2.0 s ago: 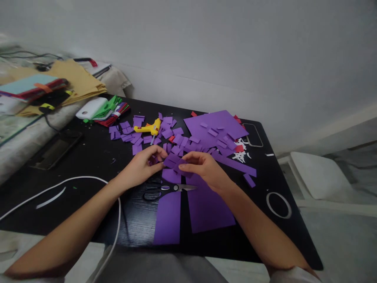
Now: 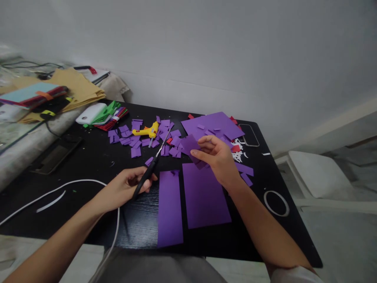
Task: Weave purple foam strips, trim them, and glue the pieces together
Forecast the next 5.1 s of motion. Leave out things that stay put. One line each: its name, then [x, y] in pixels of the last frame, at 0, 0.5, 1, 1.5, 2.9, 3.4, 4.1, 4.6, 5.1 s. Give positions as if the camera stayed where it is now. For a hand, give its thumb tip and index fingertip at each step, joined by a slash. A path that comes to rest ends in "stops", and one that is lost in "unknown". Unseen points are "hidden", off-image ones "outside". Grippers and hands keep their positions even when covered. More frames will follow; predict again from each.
black-handled scissors: [154, 163] [157, 164] [153, 164] [158, 172] [158, 170] [153, 163] [158, 172] [160, 171] [160, 170]
woven purple foam piece: [192, 149] [188, 150] [186, 150] [183, 162] [182, 163] [185, 162] [187, 158] stops
left hand: [155, 182]/[154, 182] [154, 185]/[147, 181] [153, 184]/[141, 179] [152, 179]/[147, 174] [150, 177]/[144, 179] [152, 175]/[141, 182] [153, 185]/[142, 183] stops
right hand: [190, 152]/[198, 144] [189, 153]/[194, 148] [186, 154]/[195, 146] [181, 165]/[191, 158] [181, 164]/[191, 158] [183, 160]/[190, 154] stops

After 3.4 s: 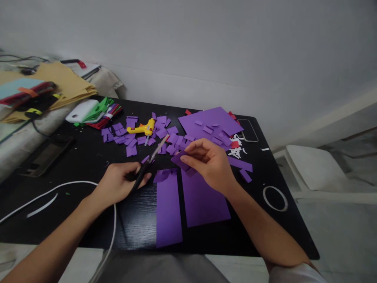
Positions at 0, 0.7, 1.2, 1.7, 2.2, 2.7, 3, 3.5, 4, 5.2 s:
black-handled scissors: [148, 162] [155, 171] [157, 170] [158, 169] [158, 169] [158, 168] [158, 167] [158, 166] [152, 157] [165, 170]
woven purple foam piece: [181, 160] [184, 156] [184, 157] [183, 157] [183, 156] [184, 156] [184, 156] [184, 156] [184, 156] [188, 152]
left hand: [149, 175]/[137, 182] [150, 185]/[138, 183] [150, 183]/[139, 184] [149, 182]/[139, 184] [151, 182]/[139, 184] [150, 181]/[139, 184] [149, 181]/[138, 184] [148, 179]/[138, 183] [150, 174]/[135, 181] [152, 180]/[149, 179]
right hand: [180, 159]/[187, 152] [180, 158]/[186, 149] [180, 159]/[186, 150] [180, 158]/[186, 149] [180, 158]/[186, 150] [180, 158]/[186, 150] [180, 157]/[187, 150] [179, 157]/[186, 150] [181, 156]/[187, 147] [185, 152]/[191, 143]

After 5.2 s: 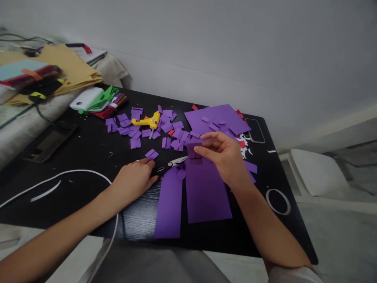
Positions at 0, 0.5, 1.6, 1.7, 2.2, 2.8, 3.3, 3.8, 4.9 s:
black-handled scissors: [168, 164] hidden [180, 160] stops
woven purple foam piece: [195, 149] [182, 160] [187, 175] [188, 174] [184, 177] [182, 177] [181, 174] [183, 177] [183, 172]
left hand: [155, 174]/[151, 173] [180, 161]/[177, 162] [178, 163]/[181, 160] [178, 164]/[182, 162] [181, 169]/[181, 169] [181, 170]/[182, 169] [181, 168]/[183, 167] [180, 172]/[183, 173] [183, 179]/[187, 172]
right hand: [193, 148]/[199, 139] [180, 158]/[187, 148] [186, 173]/[187, 162] [186, 174]/[188, 164] [187, 172]/[185, 170] [184, 176]/[184, 173] [182, 176]/[183, 173] [184, 172]/[186, 171] [184, 174]/[188, 167]

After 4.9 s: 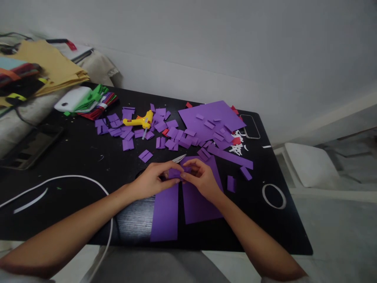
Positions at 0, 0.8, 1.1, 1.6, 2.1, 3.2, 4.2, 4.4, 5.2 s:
black-handled scissors: [176, 160] [172, 176] [174, 185] [171, 192] stops
yellow hot glue gun: [142, 120] [142, 120] [142, 120] [142, 120] [142, 120] [142, 120] [145, 121] [145, 121] [126, 121]
woven purple foam piece: [178, 172] [194, 160] [188, 162] [176, 168] [168, 162] [167, 160] [170, 166] stops
long narrow purple foam sheet: [166, 207] [160, 218] [158, 220] [158, 224] stops
left hand: [179, 180]/[183, 173] [170, 179]/[170, 175] [171, 188]/[172, 185] [173, 178]/[179, 169] [164, 168]/[165, 161] [164, 166]/[164, 161] [138, 126]/[140, 113] [139, 124]/[141, 116] [123, 132]/[125, 133]
right hand: [179, 175]/[184, 167] [197, 160]/[200, 155] [191, 161]/[195, 157] [181, 171]/[185, 166] [185, 169]/[181, 168] [184, 170]/[176, 160] [193, 165]/[187, 165] [190, 167]/[184, 167] [159, 127]/[163, 114]

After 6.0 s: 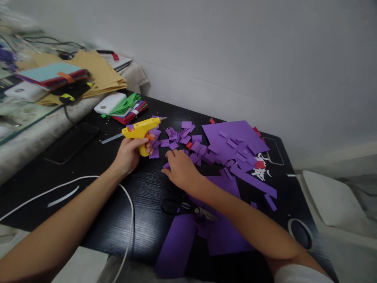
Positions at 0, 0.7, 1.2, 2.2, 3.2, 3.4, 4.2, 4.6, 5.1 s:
yellow hot glue gun: [141, 131] [164, 146] [164, 150] [169, 155] [168, 159] [168, 158] [169, 160] [169, 160] [162, 157]
small purple foam tile: [167, 166] [188, 166] [186, 165] [187, 172] [188, 170] [189, 171] [191, 177] [191, 176] [188, 169]
left hand: [151, 138]/[152, 137] [183, 157]/[174, 155] [184, 165]/[173, 157] [185, 169]/[177, 164] [187, 167]/[177, 160] [187, 168]/[176, 163] [187, 171]/[179, 166] [187, 171]/[179, 166] [183, 166]/[173, 162]
right hand: [163, 169]/[165, 160] [188, 174]/[192, 154] [192, 173]/[195, 162] [193, 169]/[191, 167] [189, 172]/[191, 167] [191, 167]/[192, 166] [193, 170]/[193, 171] [192, 170]/[192, 171] [191, 179]/[193, 164]

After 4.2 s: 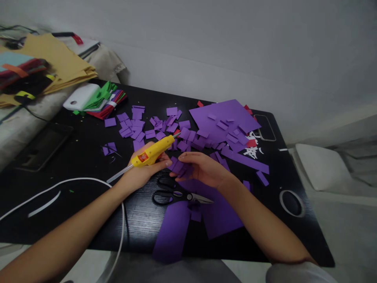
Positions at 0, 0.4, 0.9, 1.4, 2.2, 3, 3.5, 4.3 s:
yellow hot glue gun: [151, 152] [152, 152] [142, 149] [144, 153] [145, 153] [140, 148] [138, 149] [136, 155]
small purple foam tile: [177, 166] [177, 166] [172, 159] [172, 158] [173, 160] [171, 159] stops
left hand: [173, 161]/[165, 157] [173, 160]/[166, 157] [167, 156]/[158, 153] [168, 156]/[158, 155] [168, 158]/[158, 156] [165, 156]/[158, 154] [164, 157]/[156, 154] [163, 158]/[155, 157]
right hand: [179, 159]/[179, 160] [178, 159]/[178, 160] [175, 168]/[176, 152] [174, 164]/[176, 153] [178, 165]/[171, 155] [176, 163]/[177, 153] [174, 166]/[179, 154] [179, 161]/[185, 155]

